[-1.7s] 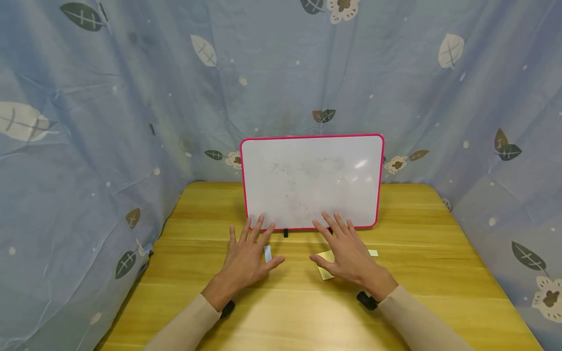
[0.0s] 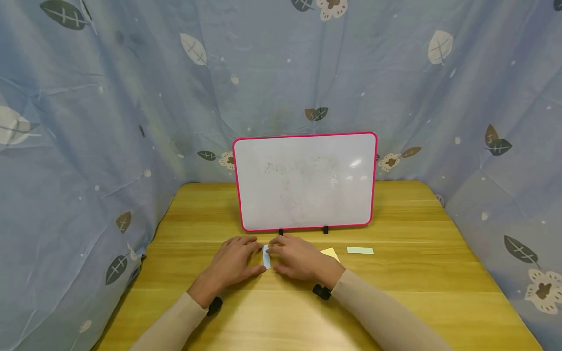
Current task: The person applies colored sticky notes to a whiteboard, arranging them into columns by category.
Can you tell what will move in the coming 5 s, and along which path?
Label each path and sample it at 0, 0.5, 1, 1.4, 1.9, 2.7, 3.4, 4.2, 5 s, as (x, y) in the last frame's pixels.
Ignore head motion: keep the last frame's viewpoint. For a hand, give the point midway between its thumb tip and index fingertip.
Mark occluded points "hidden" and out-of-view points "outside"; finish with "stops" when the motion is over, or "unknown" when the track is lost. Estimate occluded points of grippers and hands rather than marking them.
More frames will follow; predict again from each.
narrow blue sticky note pad: (266, 257) (271, 258) (282, 259) (282, 259) (283, 260) stops
left hand: (261, 258) (266, 258) (279, 260) (280, 260) (278, 259) (277, 259) (276, 259) (277, 260) (280, 263)
right hand: (268, 261) (269, 264) (279, 267) (281, 267) (281, 268) (280, 267) (282, 266) (280, 266) (279, 255)

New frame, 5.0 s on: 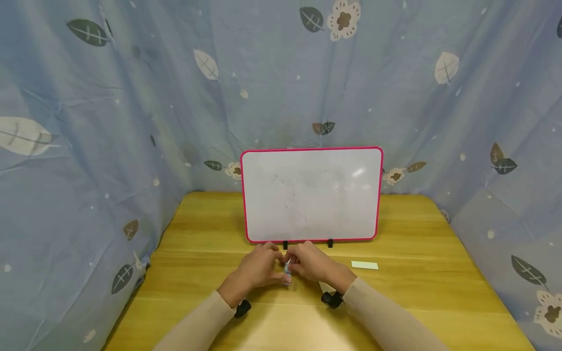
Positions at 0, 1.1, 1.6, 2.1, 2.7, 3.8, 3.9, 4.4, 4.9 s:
light blue sticky note strip: (288, 266) (290, 249) (294, 222) (293, 192) (284, 175) (280, 166) stops
left hand: (284, 275) (286, 267) (287, 270) (283, 248) (260, 172) (274, 152) (274, 152) (277, 152) (276, 156)
right hand: (284, 266) (289, 241) (293, 222) (292, 198) (283, 182) (276, 174) (276, 174) (275, 177) (275, 186)

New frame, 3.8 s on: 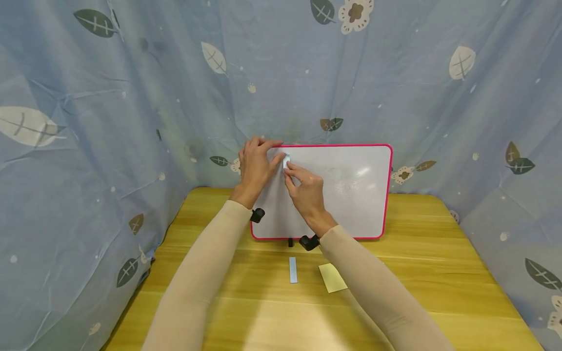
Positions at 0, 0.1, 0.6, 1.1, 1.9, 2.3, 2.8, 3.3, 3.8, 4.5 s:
left hand: (281, 148) (281, 148) (284, 148) (283, 153) (281, 174) (282, 206) (284, 247) (287, 260) (288, 264) (288, 265)
right hand: (283, 170) (282, 171) (281, 173) (282, 183) (291, 198) (293, 217) (296, 236) (299, 245) (298, 252) (295, 269)

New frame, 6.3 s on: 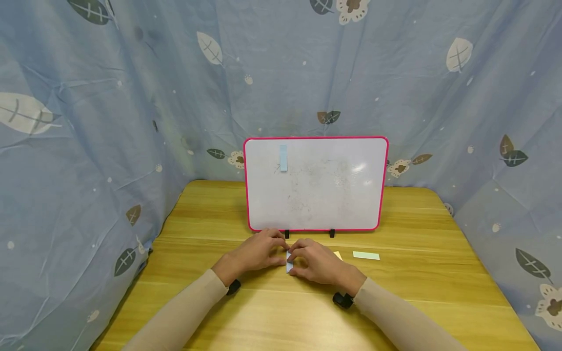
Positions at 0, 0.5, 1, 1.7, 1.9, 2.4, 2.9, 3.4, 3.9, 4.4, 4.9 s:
light blue sticky note strip: (290, 261) (289, 258) (290, 255) (290, 252) (291, 250) (294, 243) (293, 239) (293, 229) (296, 217) (296, 206) (294, 194)
left hand: (284, 258) (286, 260) (288, 259) (289, 255) (289, 255) (289, 259) (287, 263) (288, 263) (287, 263) (288, 263) (283, 233)
right hand: (287, 269) (287, 265) (288, 262) (289, 254) (291, 249) (294, 239) (292, 235) (294, 227) (296, 216) (297, 207) (295, 200)

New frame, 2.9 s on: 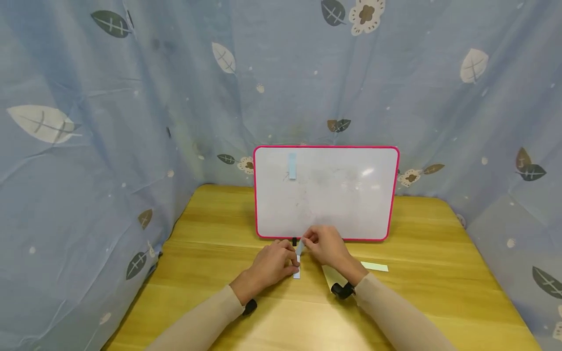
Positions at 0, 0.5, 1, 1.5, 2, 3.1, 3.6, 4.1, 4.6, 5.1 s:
light blue sticky note strip: (300, 247) (301, 237) (305, 224) (305, 214) (303, 202) (295, 196) stops
left hand: (295, 270) (295, 271) (295, 270) (296, 270) (291, 240) (280, 162) (285, 161) stops
right hand: (300, 242) (302, 234) (304, 224) (306, 215) (304, 208) (294, 205) (291, 203) stops

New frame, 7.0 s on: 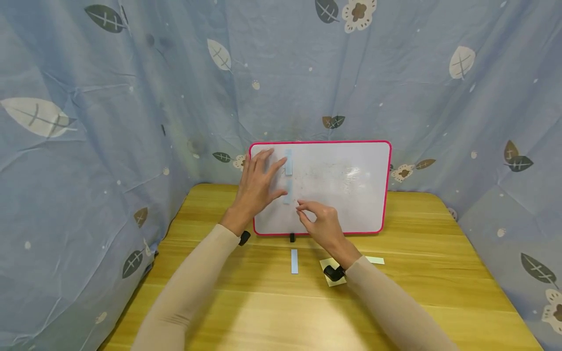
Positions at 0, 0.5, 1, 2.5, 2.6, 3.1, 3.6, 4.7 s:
light blue sticky note strip: hidden hidden hidden hidden hidden (295, 261) (295, 256) (298, 248)
left hand: (283, 176) (284, 196) (286, 227) (287, 261) (287, 261) (287, 260) (289, 263) (293, 257)
right hand: (295, 211) (296, 221) (295, 237) (292, 269) (291, 269) (292, 266) (292, 261) (298, 242)

